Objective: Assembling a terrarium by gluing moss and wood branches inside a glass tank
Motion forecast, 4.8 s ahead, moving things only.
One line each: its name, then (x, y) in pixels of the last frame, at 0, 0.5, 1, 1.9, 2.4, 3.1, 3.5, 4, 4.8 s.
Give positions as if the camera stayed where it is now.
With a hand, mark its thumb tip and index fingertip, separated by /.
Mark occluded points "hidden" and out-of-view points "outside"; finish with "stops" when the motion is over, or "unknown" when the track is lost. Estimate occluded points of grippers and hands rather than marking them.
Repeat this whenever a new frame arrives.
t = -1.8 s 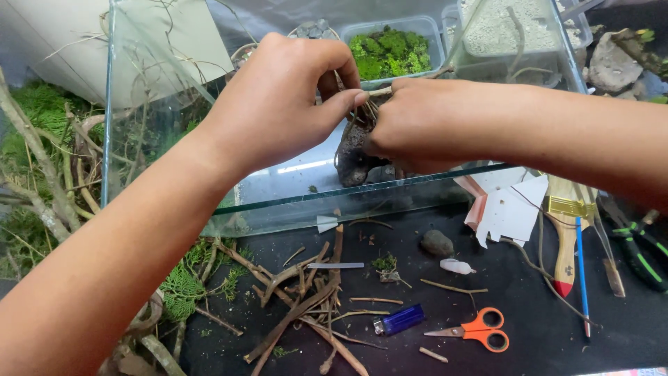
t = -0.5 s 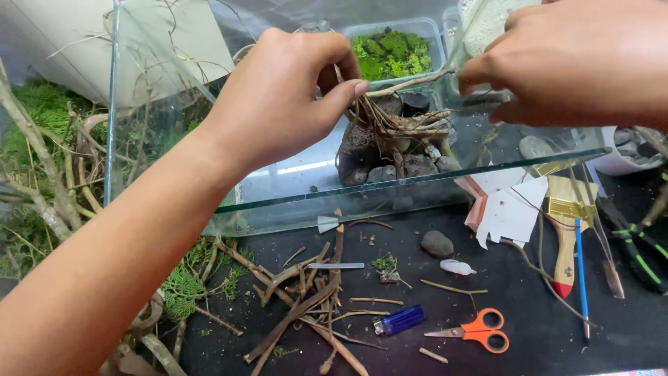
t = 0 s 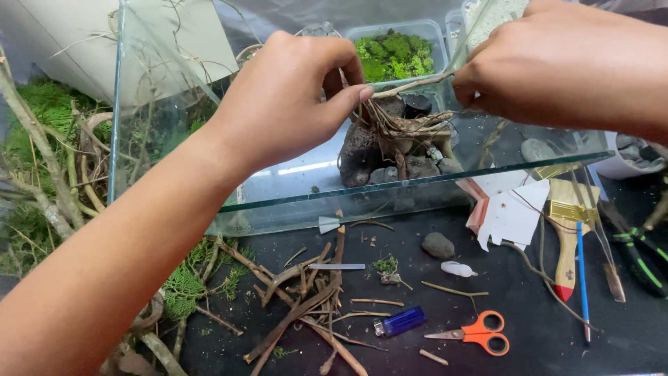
translucent hot glue stick: (336, 266) (336, 266) (336, 266) (336, 266) (336, 266) (336, 266) (336, 266) (336, 266) (396, 330)
thin wiry root strand: hidden hidden hidden hidden hidden hidden (310, 154) (295, 171) (286, 179)
left hand: (365, 90)/(351, 94) (380, 104)/(370, 105) (387, 138)/(392, 126) (398, 141)/(403, 133) (394, 117)/(399, 129) (383, 100)/(381, 101) (295, 128)/(294, 133) (284, 145)/(276, 148) (277, 165)/(283, 169)
right hand: (489, 88)/(503, 92) (444, 102)/(444, 101) (429, 109)/(445, 108) (441, 110)/(456, 119) (543, 250)/(531, 209) (457, 342)/(458, 331) (460, 344)/(463, 324) (377, 304)/(373, 291) (400, 340)/(397, 316)

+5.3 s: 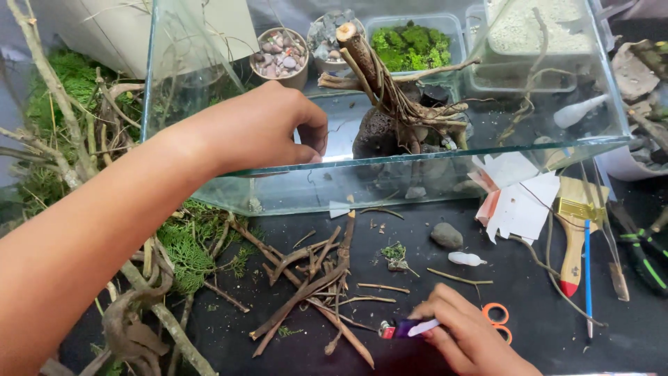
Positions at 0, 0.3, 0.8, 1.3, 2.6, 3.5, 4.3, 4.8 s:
blue lighter: (404, 329) (430, 296) (408, 268) (417, 310) (404, 288) (362, 255) (372, 244) (374, 243)
translucent hot glue stick: (423, 328) (458, 281) (439, 251) (445, 297) (433, 273) (434, 254) (430, 253) (417, 252)
left hand: (311, 155)/(313, 157) (307, 155)/(312, 160) (316, 156)/(321, 160) (310, 83)/(302, 74) (382, 304)/(357, 240) (370, 229)/(367, 268) (374, 225)/(376, 261) (364, 227)/(375, 261)
right hand: (423, 325)/(410, 319) (447, 298)/(423, 298) (431, 267)/(414, 272) (438, 310)/(416, 306) (420, 287)/(401, 285) (432, 264)/(427, 248) (426, 262)/(427, 246) (416, 263)/(418, 247)

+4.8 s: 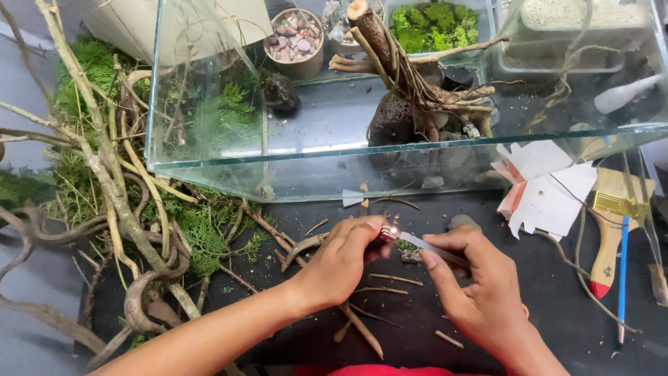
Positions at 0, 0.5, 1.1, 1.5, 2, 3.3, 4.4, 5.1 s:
left hand: (374, 220)/(385, 255) (378, 221)/(386, 256) (380, 220)/(388, 257) (381, 221)/(387, 260) (382, 222)/(388, 261) (387, 256)/(396, 250) (379, 252)/(399, 246) (379, 251)/(400, 246)
right hand: (428, 258)/(431, 242) (425, 256)/(428, 242) (430, 255)/(423, 246) (435, 252)/(423, 252) (435, 251)/(425, 260) unknown

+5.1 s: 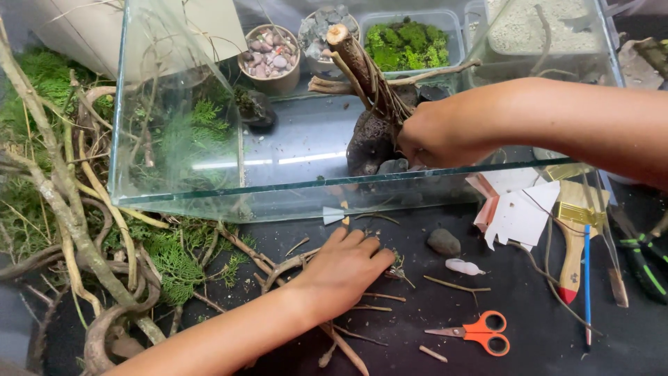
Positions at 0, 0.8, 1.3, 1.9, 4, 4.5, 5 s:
blue lighter: hidden (388, 271) (372, 251) stops
translucent hot glue stick: hidden hidden hidden (455, 313) (374, 253) stops
long metal tweezers: (606, 242) (606, 242) (606, 242) (606, 242) (606, 242) (606, 242) (604, 208)
thin wiry root strand: hidden hidden hidden hidden (377, 131) (401, 138) (419, 142)
left hand: (364, 267)/(385, 261) (363, 267)/(389, 251) (319, 253)/(329, 243) (320, 243)/(329, 239) (397, 33)/(362, 55) (386, 90)/(378, 102) (389, 101)/(379, 108)
right hand: (426, 155)/(426, 171) (468, 143)/(488, 150) unknown

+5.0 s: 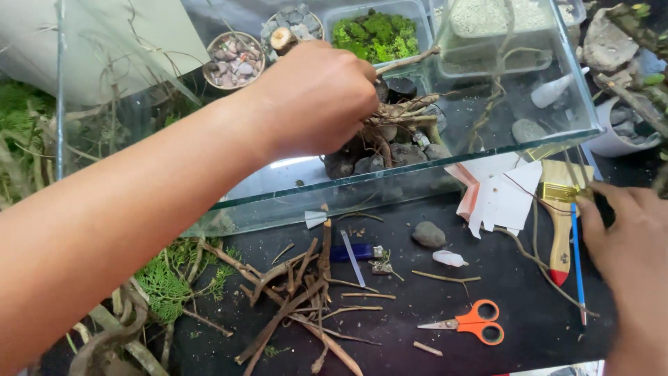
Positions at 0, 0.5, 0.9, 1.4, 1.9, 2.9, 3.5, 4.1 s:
long metal tweezers: (587, 191) (583, 186) (587, 185) hidden hidden (414, 130) (416, 134) (407, 135)
thin wiry root strand: (382, 144) (384, 148) (378, 140) (383, 148) (382, 149) (387, 159) stops
left hand: (346, 105)/(337, 113) (358, 116)/(349, 121) (347, 101)/(339, 111) (353, 116)/(344, 122) (348, 118)/(343, 128) (353, 117)/(350, 124) (357, 118)/(350, 131) (356, 122)/(350, 132)

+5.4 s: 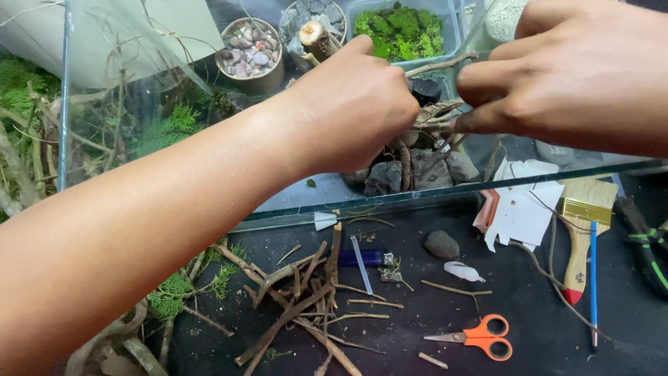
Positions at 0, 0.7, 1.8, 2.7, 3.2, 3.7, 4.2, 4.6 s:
thin wiry root strand: (416, 170) (417, 167) (418, 163) (417, 162) (417, 162) (419, 157) stops

